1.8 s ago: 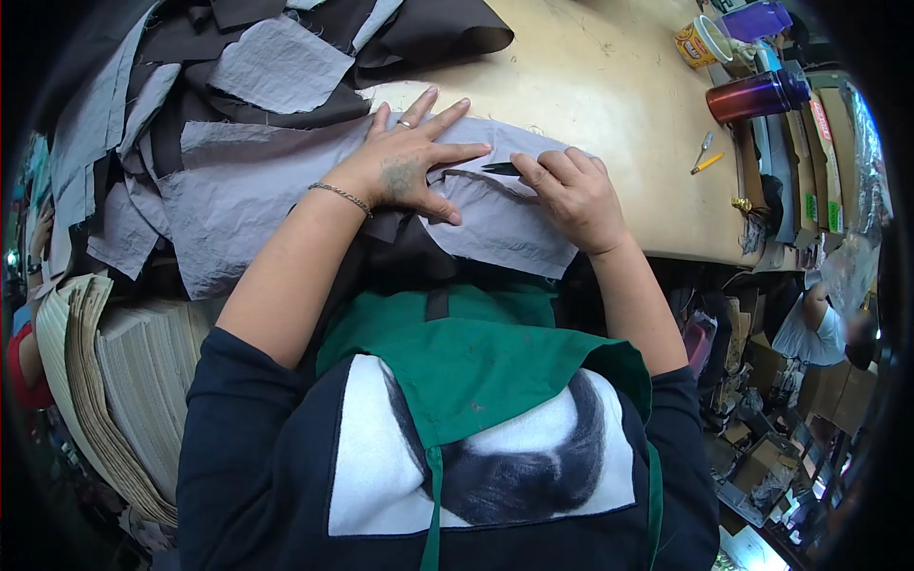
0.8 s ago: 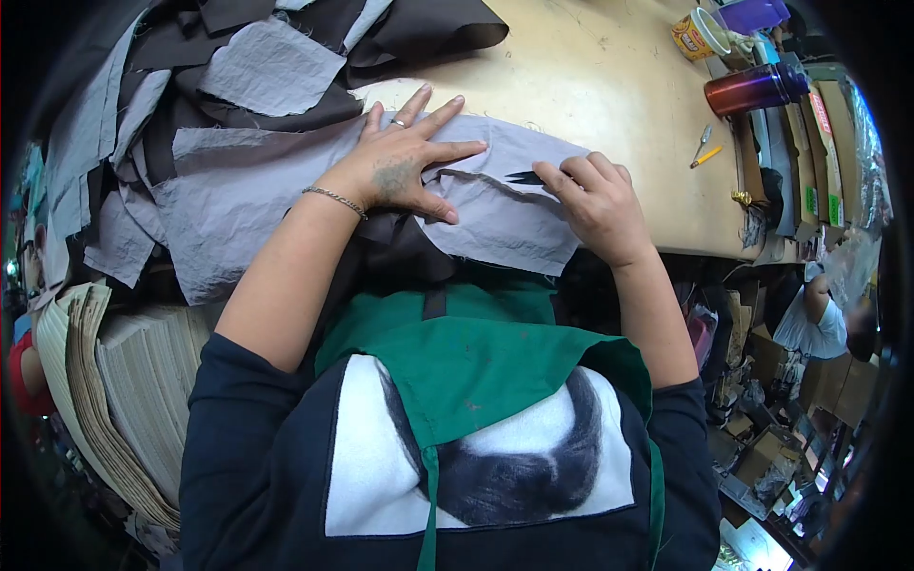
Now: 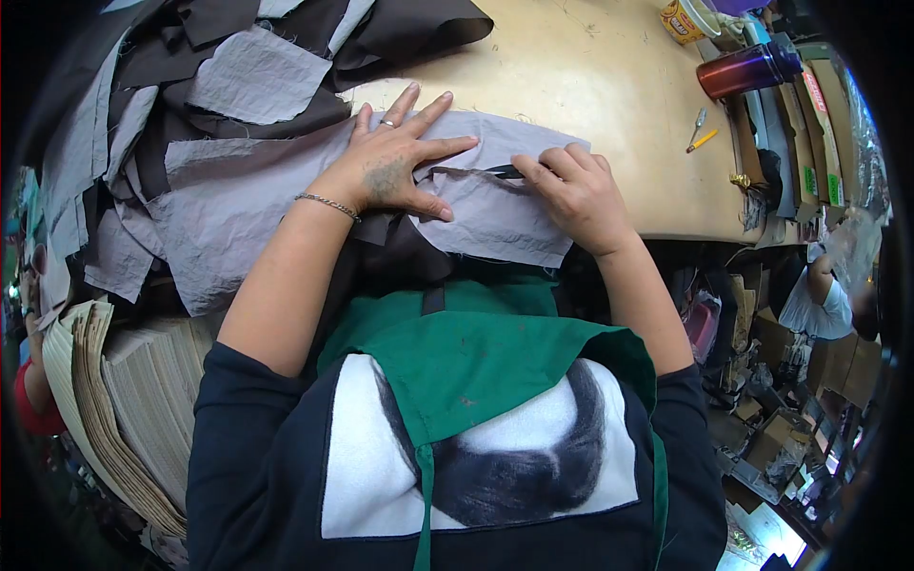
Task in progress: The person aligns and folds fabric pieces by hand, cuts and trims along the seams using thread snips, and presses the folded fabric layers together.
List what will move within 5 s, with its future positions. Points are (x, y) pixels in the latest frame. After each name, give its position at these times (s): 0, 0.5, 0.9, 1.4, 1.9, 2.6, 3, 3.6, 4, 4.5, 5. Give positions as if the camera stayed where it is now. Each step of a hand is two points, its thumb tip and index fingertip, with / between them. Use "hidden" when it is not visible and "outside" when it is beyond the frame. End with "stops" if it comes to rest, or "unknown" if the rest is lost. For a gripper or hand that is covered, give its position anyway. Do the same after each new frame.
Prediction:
black thread snips: (510, 171) (492, 164) (476, 163) (471, 161) (486, 136) (475, 164) (455, 160) (564, 211) (602, 262) (616, 265) (574, 139)
grey and dark brown sewn fabric piece: hidden hidden hidden hidden (476, 198) (475, 200) (474, 202) (458, 203) (454, 207) (465, 216) (466, 213)
right hand: (537, 186)/(516, 161) (513, 177)/(495, 153) (499, 175)/(478, 151) (489, 178)/(473, 149) (507, 158)/(488, 127) (510, 178)/(480, 150) (489, 177)/(462, 146) (533, 209)/(569, 204) (556, 240)/(576, 265) (581, 244)/(598, 271) (544, 142)/(559, 130)

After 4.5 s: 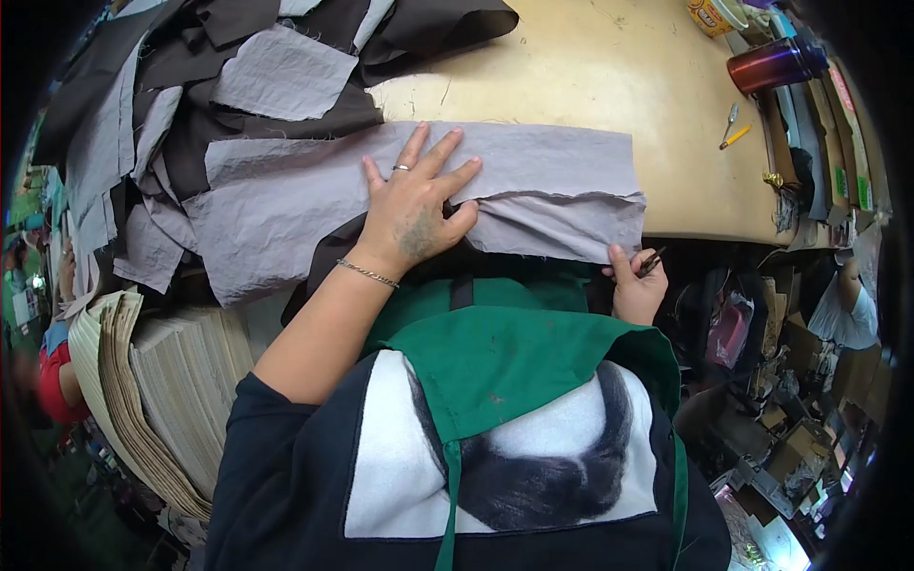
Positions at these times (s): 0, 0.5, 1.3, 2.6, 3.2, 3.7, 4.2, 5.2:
black thread snips: (648, 264) (606, 134) (506, 100) (519, 256) (522, 274) (579, 159) (547, 154) (539, 158)
grey and dark brown sewn fabric piece: (497, 211) (498, 207) (493, 194) (473, 205) (499, 190) hidden hidden hidden
left hand: (459, 211)/(475, 168) (470, 220)/(481, 164) (464, 224)/(446, 123) (447, 194)/(461, 132) (480, 206)/(475, 130) unknown
right hand: (613, 242)/(630, 270) (576, 136)/(591, 125) (509, 107)/(512, 95) (509, 232)/(509, 220) (515, 248)/(513, 238) (566, 182)/(573, 147) (565, 166)/(549, 144) (560, 167)/(544, 151)

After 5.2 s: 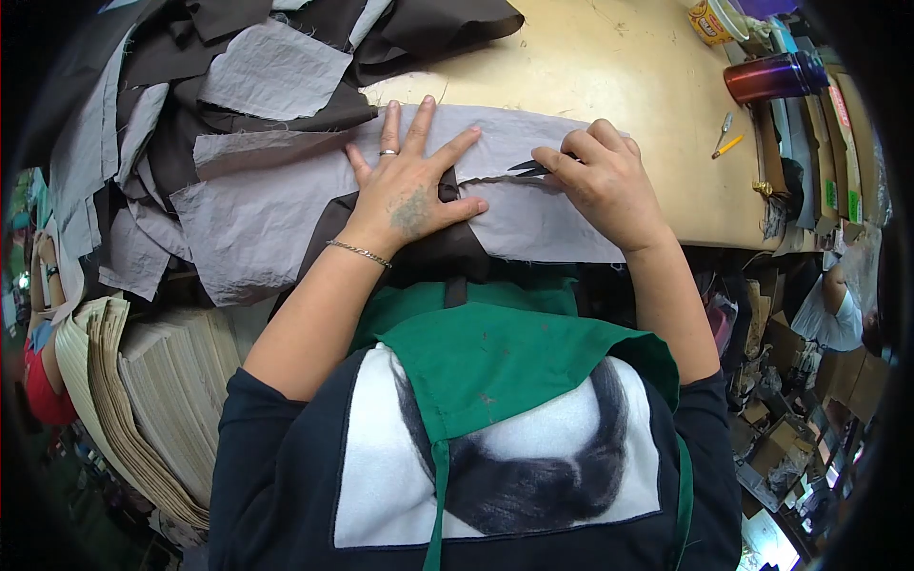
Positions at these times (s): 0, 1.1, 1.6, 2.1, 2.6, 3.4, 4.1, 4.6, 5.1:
black thread snips: (537, 167) (499, 172) (504, 169) (496, 171) (492, 172) (486, 174) (488, 176) (644, 141) (644, 141)
grey and dark brown sewn fabric piece: hidden hidden hidden hidden (500, 207) (499, 208) (498, 209) (452, 184) (433, 172)
right hand: (557, 177)/(542, 161) (518, 183)/(506, 159) (534, 180)/(514, 157) (527, 186)/(510, 164) (520, 188)/(506, 164) (504, 187)/(489, 168) (520, 182)/(508, 156) (607, 170)/(615, 156) (521, 272)/(525, 255)

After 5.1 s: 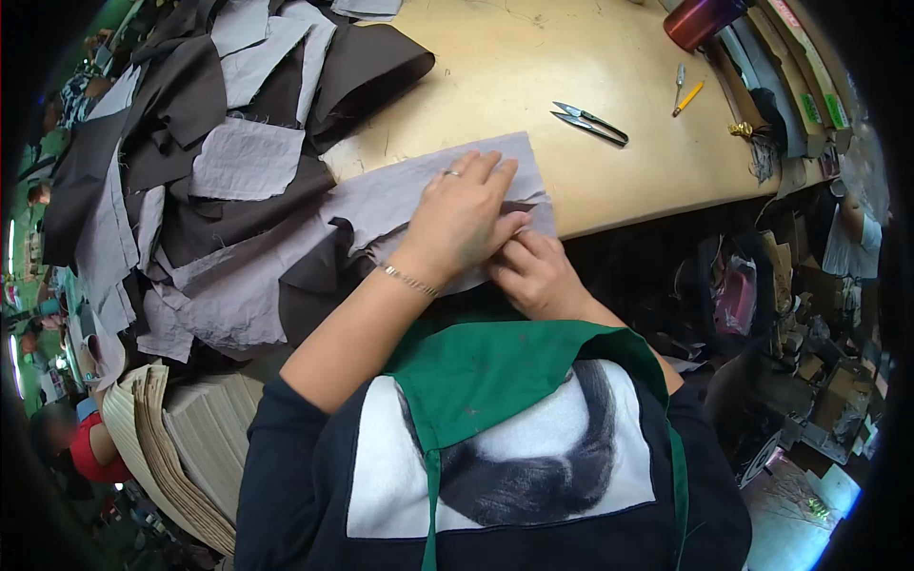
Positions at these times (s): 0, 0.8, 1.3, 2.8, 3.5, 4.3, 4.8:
grey and dark brown sewn fabric piece: (388, 214) (399, 217) (398, 217) (398, 218) (397, 218) (396, 214) (417, 213)
left hand: (514, 226)/(502, 162) (525, 244)/(511, 162) unknown
right hand: (496, 285)/(493, 268) (535, 200)/(534, 193) (541, 188)/(545, 176) (541, 221)/(514, 209) (538, 217)/(516, 206) (567, 214)/(547, 201) (554, 225)/(542, 206)

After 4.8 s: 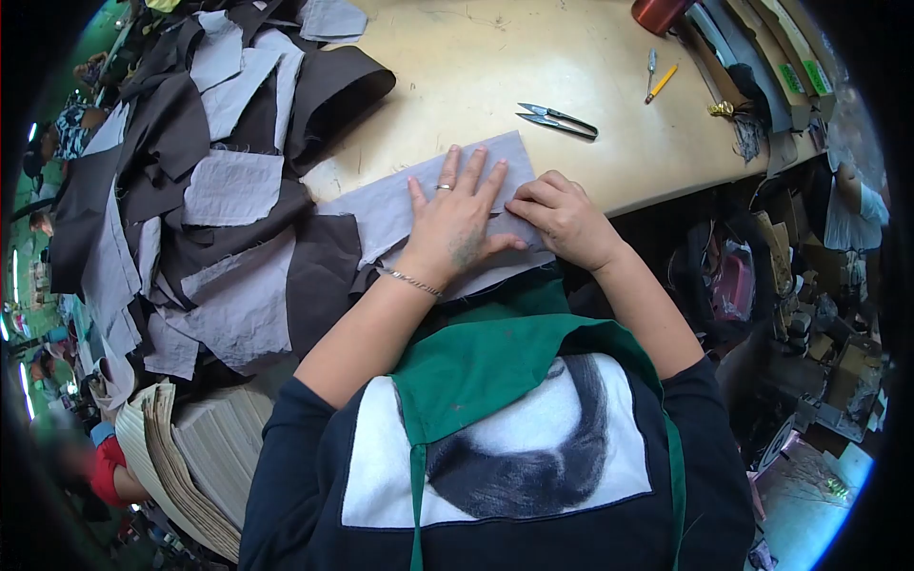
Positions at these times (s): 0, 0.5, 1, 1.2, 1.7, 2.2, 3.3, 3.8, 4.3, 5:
grey and dark brown sewn fabric piece: (391, 226) (377, 233) (377, 232) (378, 232) (377, 232) (375, 232) (437, 234) (430, 237) (437, 235) (438, 233)
left hand: (517, 245)/(500, 166) (503, 249)/(486, 175) stops
right hand: (526, 226)/(512, 208) (524, 223)/(498, 212) (503, 230)/(484, 217) (504, 229)/(481, 216) (494, 228)/(473, 217) (536, 212)/(514, 202) (497, 227)/(464, 221) (468, 240)/(440, 229) (498, 229)/(471, 222) (521, 218)/(492, 212)

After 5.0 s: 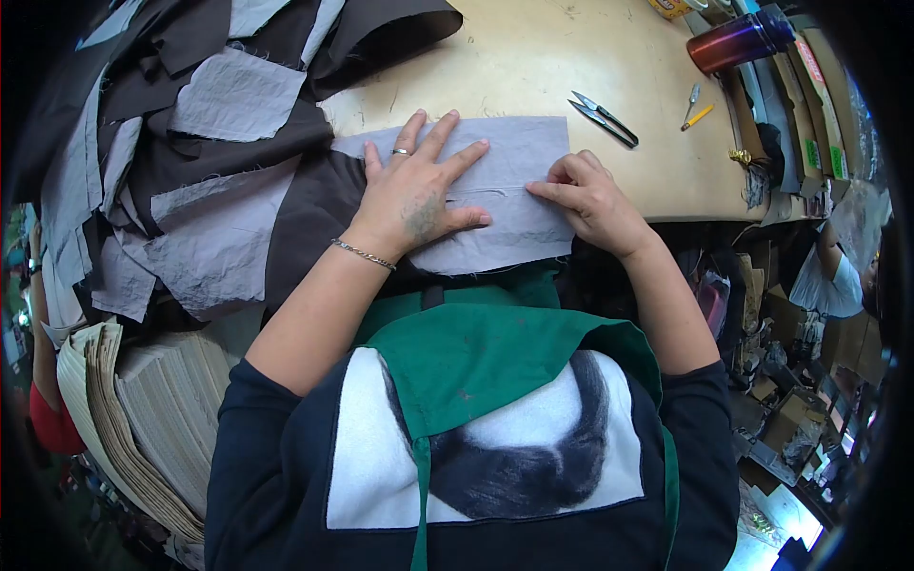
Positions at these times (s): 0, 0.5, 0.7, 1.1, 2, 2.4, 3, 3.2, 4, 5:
grey and dark brown sewn fabric piece: (464, 197) (464, 197) (464, 196) (464, 196) (464, 198) (466, 237) (467, 239) (470, 191) (498, 180) (429, 193)
right hand: (553, 203)/(528, 189) (514, 213)/(513, 199) (510, 200)/(509, 186) (505, 206)/(505, 194) (530, 205)/(493, 183) (490, 215)/(445, 200) (523, 203)/(474, 183) (581, 194)/(547, 163) (574, 212)/(593, 165) (519, 212)/(535, 164)

